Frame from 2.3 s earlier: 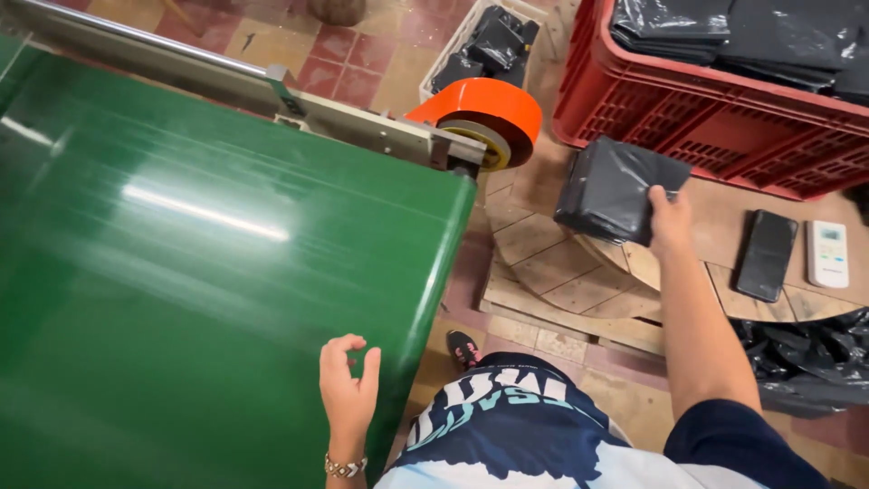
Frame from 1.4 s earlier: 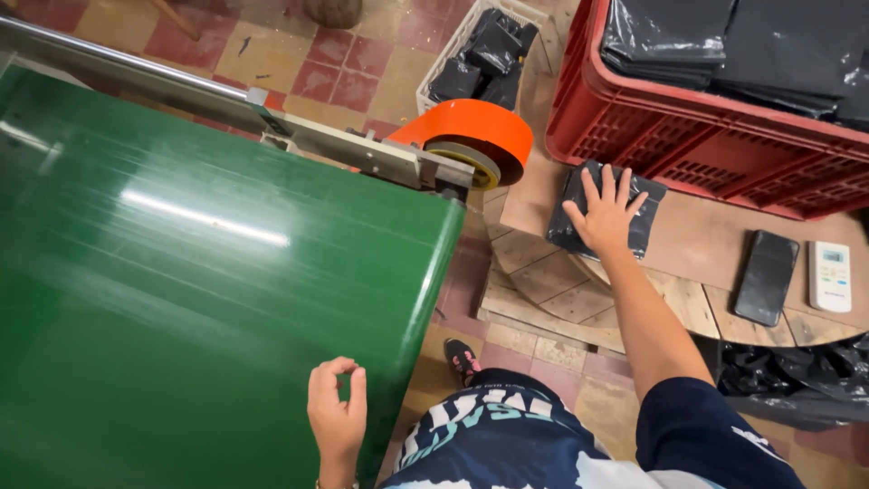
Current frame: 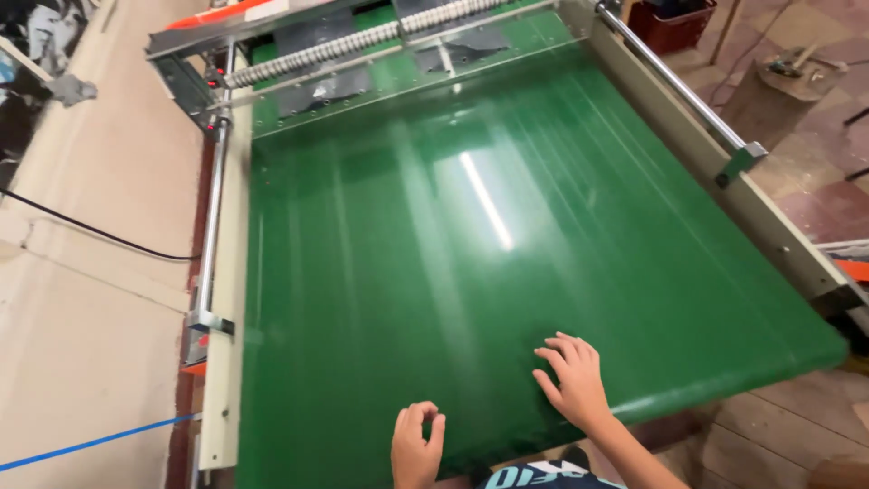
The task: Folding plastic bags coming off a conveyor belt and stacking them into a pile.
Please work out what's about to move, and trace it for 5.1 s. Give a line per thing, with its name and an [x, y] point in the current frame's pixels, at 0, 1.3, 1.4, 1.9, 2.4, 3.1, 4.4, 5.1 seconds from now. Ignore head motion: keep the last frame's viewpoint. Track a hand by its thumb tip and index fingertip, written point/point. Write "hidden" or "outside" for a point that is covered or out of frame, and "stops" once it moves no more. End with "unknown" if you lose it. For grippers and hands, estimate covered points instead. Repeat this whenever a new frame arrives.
black plastic bag: [455, 38] [455, 38] [455, 38] [455, 38] [455, 38] [455, 38] [579, 278] [572, 283]
left hand: [438, 417]/[438, 415] [482, 369]/[478, 367] [482, 363]/[481, 362] [418, 335]/[437, 339] [418, 331]/[433, 335] [453, 318]/[467, 321] [588, 417]/[596, 406] [576, 380]/[583, 383]
right hand: [537, 370]/[540, 353] [414, 434]/[418, 417] [414, 436]/[418, 419] [420, 438]/[426, 426] [435, 432]/[437, 426] [475, 417]/[465, 407] [682, 372]/[739, 368] [747, 308]/[671, 327]

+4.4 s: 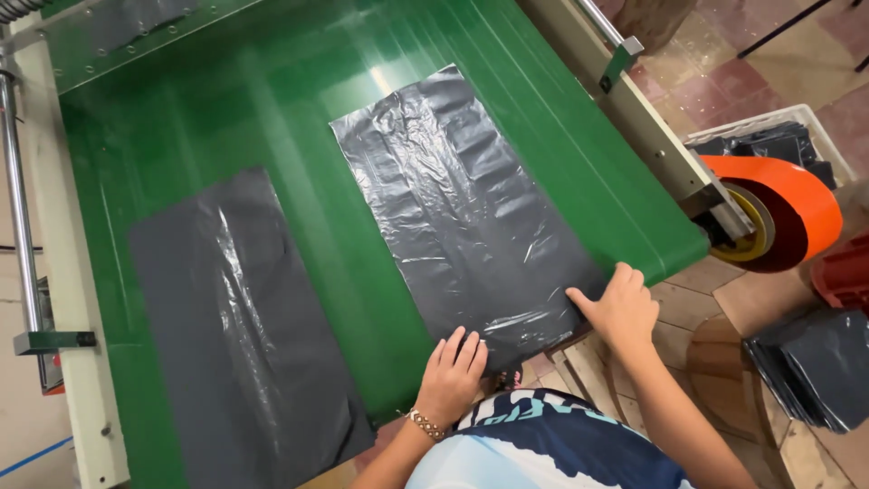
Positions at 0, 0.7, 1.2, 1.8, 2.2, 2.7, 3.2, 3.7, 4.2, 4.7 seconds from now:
black plastic bag: [459, 217] [443, 224] [427, 200] [415, 188] [425, 200] [439, 222] [427, 222] [453, 231] [480, 217] [470, 220]
left hand: [476, 359]/[484, 346] [451, 334]/[460, 334] [344, 179]/[339, 171] [451, 209]/[436, 185] [343, 195]/[383, 189] [369, 242]/[345, 229] [433, 258]/[395, 224] [449, 288]/[449, 285] [451, 205]/[434, 216] [408, 387]/[355, 347]
right hand: [569, 291]/[619, 277] [606, 234]/[546, 258] [471, 157]/[479, 158] [442, 137]/[465, 109] [449, 134]/[450, 124] [517, 189]/[507, 196] [447, 209]/[448, 165] [447, 300]/[420, 275] [502, 219]/[486, 223] [425, 363]/[395, 332]

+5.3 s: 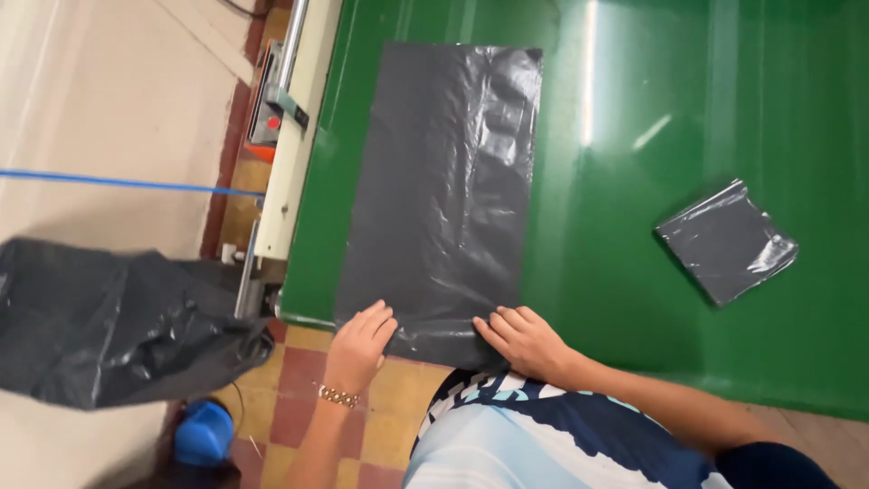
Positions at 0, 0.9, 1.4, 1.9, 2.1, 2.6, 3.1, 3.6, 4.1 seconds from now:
black plastic bag: [441, 204] [456, 143] [456, 146] [442, 169] [440, 165] [458, 210] [474, 198] [571, 229] [701, 227]
left hand: [382, 339]/[395, 319] [403, 48]/[400, 47] [416, 58]/[418, 70] [365, 137]/[356, 125] [388, 192]/[383, 158] [444, 242]/[444, 247] [454, 179]/[439, 182] [569, 220]/[562, 212] [721, 214]/[703, 198]
right hand: [501, 341]/[479, 324] [515, 39]/[534, 35] [504, 70]/[513, 51] [500, 180]/[495, 177] [495, 182]/[493, 179] [436, 255]/[428, 238] [499, 199]/[489, 204] [600, 244]/[627, 229] [749, 259]/[805, 250]

